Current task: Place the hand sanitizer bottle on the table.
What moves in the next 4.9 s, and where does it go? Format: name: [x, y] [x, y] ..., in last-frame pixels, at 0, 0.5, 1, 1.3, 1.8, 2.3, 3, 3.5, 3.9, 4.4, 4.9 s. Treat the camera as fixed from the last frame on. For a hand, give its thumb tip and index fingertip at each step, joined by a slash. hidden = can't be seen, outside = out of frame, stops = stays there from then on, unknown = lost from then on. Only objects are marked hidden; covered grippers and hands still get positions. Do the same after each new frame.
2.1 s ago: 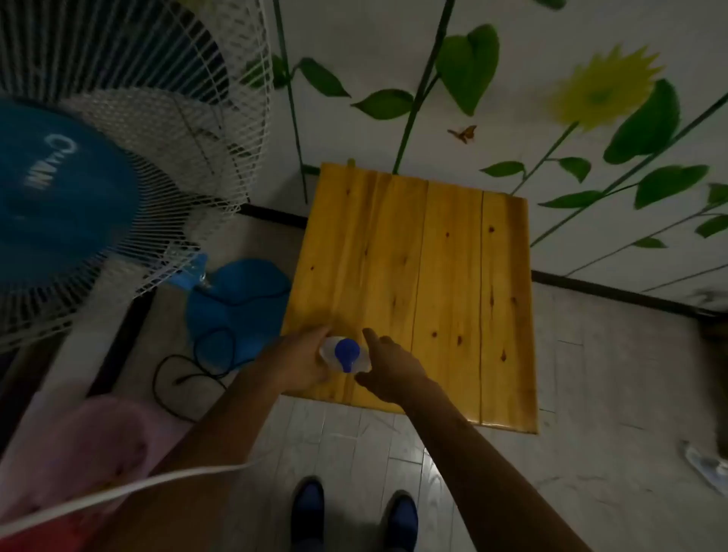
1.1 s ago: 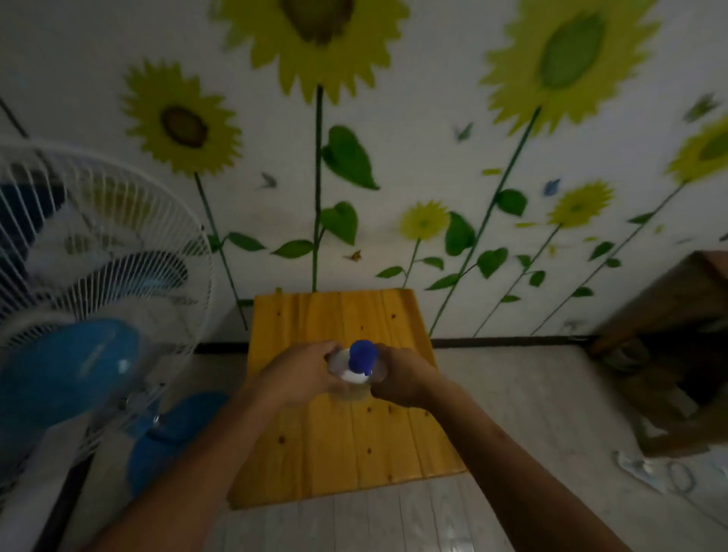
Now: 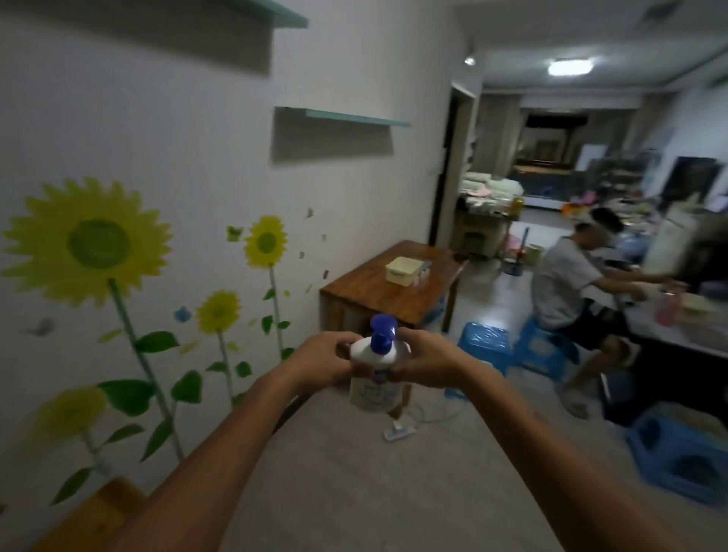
white hand sanitizer bottle with blue pump: [378, 370] [513, 346] [507, 328] [498, 296] [511, 284] [534, 264] [521, 249] [519, 243] [517, 234] [484, 232] [456, 229]
left hand: [379, 374]/[382, 350] [510, 348]/[511, 331] [503, 321]/[506, 309] [496, 293]/[499, 285] [510, 280]/[513, 273] [533, 261]/[533, 257] [520, 247]/[522, 242] [519, 241]/[520, 238] [517, 233]/[516, 229] [483, 232]/[480, 230] [456, 229]/[451, 227]
right hand: [390, 374]/[389, 342] [520, 353]/[518, 330] [514, 328]/[515, 313] [502, 298]/[505, 286] [516, 284]/[519, 274] [538, 265]/[538, 257] [523, 249]/[524, 245] [521, 243]/[521, 240] [519, 234]/[518, 230] [486, 232]/[483, 229] [460, 229]/[454, 226]

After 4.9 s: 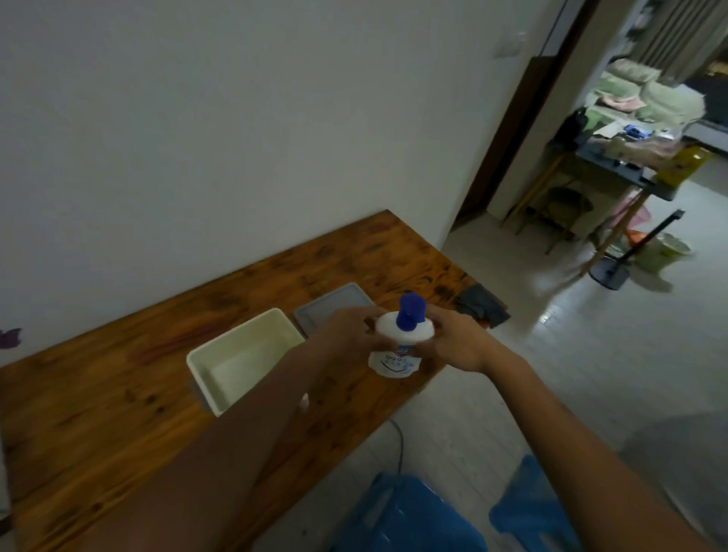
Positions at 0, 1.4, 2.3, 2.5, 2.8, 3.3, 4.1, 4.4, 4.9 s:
white hand sanitizer bottle with blue pump: [400, 340] [347, 356] [351, 362] [352, 361] [351, 360] [356, 364] [360, 357] [371, 355] [372, 349]
left hand: [395, 345]/[392, 318] [353, 364]/[336, 345] [350, 363]/[334, 347] [351, 364]/[335, 344] [351, 363]/[336, 342] [353, 363]/[338, 341] [358, 356]/[340, 334] [350, 372]/[341, 364] [327, 390]/[297, 389]
right hand: [410, 353]/[405, 318] [359, 358]/[340, 333] [360, 370]/[345, 336] [359, 370]/[343, 338] [369, 336]/[352, 314] [349, 352]/[339, 328] [364, 360]/[353, 329] [364, 355]/[370, 329] [376, 355]/[391, 323]

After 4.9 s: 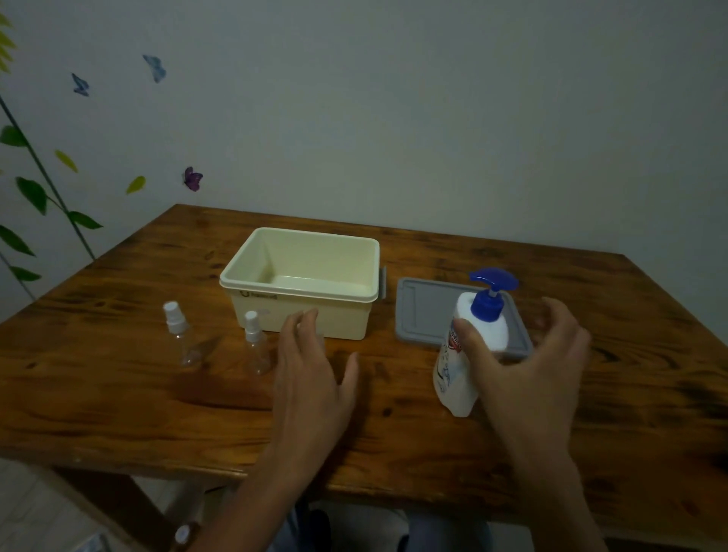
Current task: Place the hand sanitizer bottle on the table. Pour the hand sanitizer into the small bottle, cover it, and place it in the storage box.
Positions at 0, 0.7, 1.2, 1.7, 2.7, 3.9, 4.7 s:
small clear plastic bottle: hidden [330, 360] [325, 358] [325, 360] [301, 353] [302, 355] [429, 280]
white spray cap with dip tube: hidden [349, 344] [363, 343] [366, 351] [372, 342] [355, 368] [355, 352]
left hand: [356, 355]/[313, 307] [357, 363]/[352, 332] [351, 355]/[357, 350] [353, 365]/[354, 350] [319, 347]/[324, 344] [321, 351]/[324, 344] [455, 295]/[443, 271]
right hand: [466, 330]/[535, 306] [352, 338]/[347, 336] [356, 343]/[351, 341] [355, 342]/[352, 345] [368, 344]/[368, 338] [342, 379]/[343, 343] [509, 256]/[502, 245]

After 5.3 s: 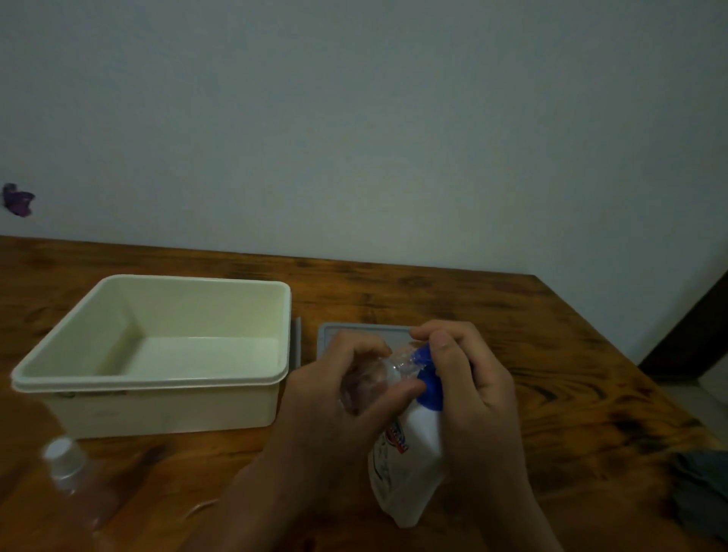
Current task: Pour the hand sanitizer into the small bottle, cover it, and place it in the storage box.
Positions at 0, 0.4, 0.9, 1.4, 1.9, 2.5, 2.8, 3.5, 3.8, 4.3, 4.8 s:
small clear plastic bottle: [379, 379] [378, 384] [376, 391] [378, 394] [376, 394] [374, 398] [366, 395] [372, 397] stops
left hand: [422, 388]/[402, 356] [418, 395]/[395, 357] [417, 398]/[392, 361] [420, 401]/[390, 362] [418, 400]/[387, 362] [413, 399]/[385, 364] [411, 398]/[382, 357] [409, 405]/[379, 368] [408, 403]/[378, 367] [406, 399]/[379, 368] [418, 413]/[382, 374]
right hand: [434, 335]/[407, 340] [432, 340]/[403, 352] [432, 347]/[406, 361] [425, 349]/[403, 360] [427, 351]/[404, 359] [428, 351]/[400, 360] [424, 349]/[398, 357] [427, 360]/[401, 369] [432, 355]/[398, 363] [424, 355]/[398, 367] [431, 359]/[397, 368]

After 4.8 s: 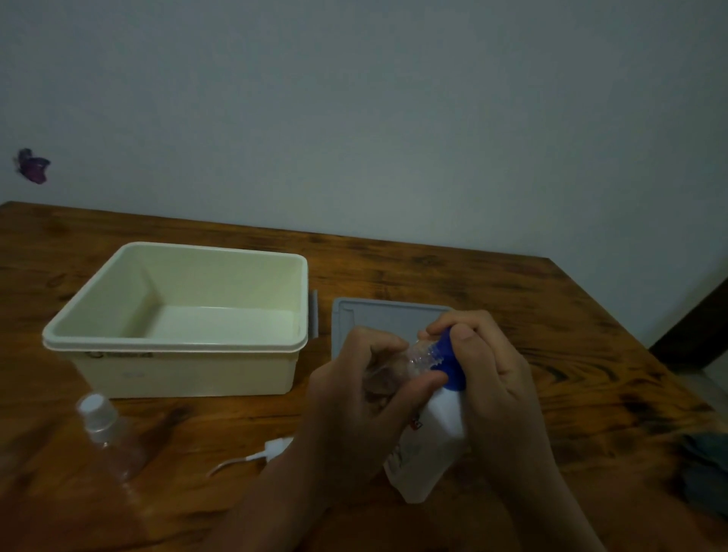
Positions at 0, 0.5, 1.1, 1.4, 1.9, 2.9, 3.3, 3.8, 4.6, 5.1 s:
white hand sanitizer bottle with blue pump: [430, 427] [431, 429] [433, 430] [431, 430] [432, 433] [430, 440] [439, 443] stops
small clear plastic bottle: [399, 369] [402, 371] [404, 370] [404, 372] [403, 375] [402, 376] [411, 380] stops
right hand: [458, 329]/[423, 336] [462, 333]/[424, 338] [465, 335]/[428, 338] [462, 333]/[431, 341] [467, 337]/[431, 338] [465, 339]/[429, 343] [471, 339]/[432, 346] stops

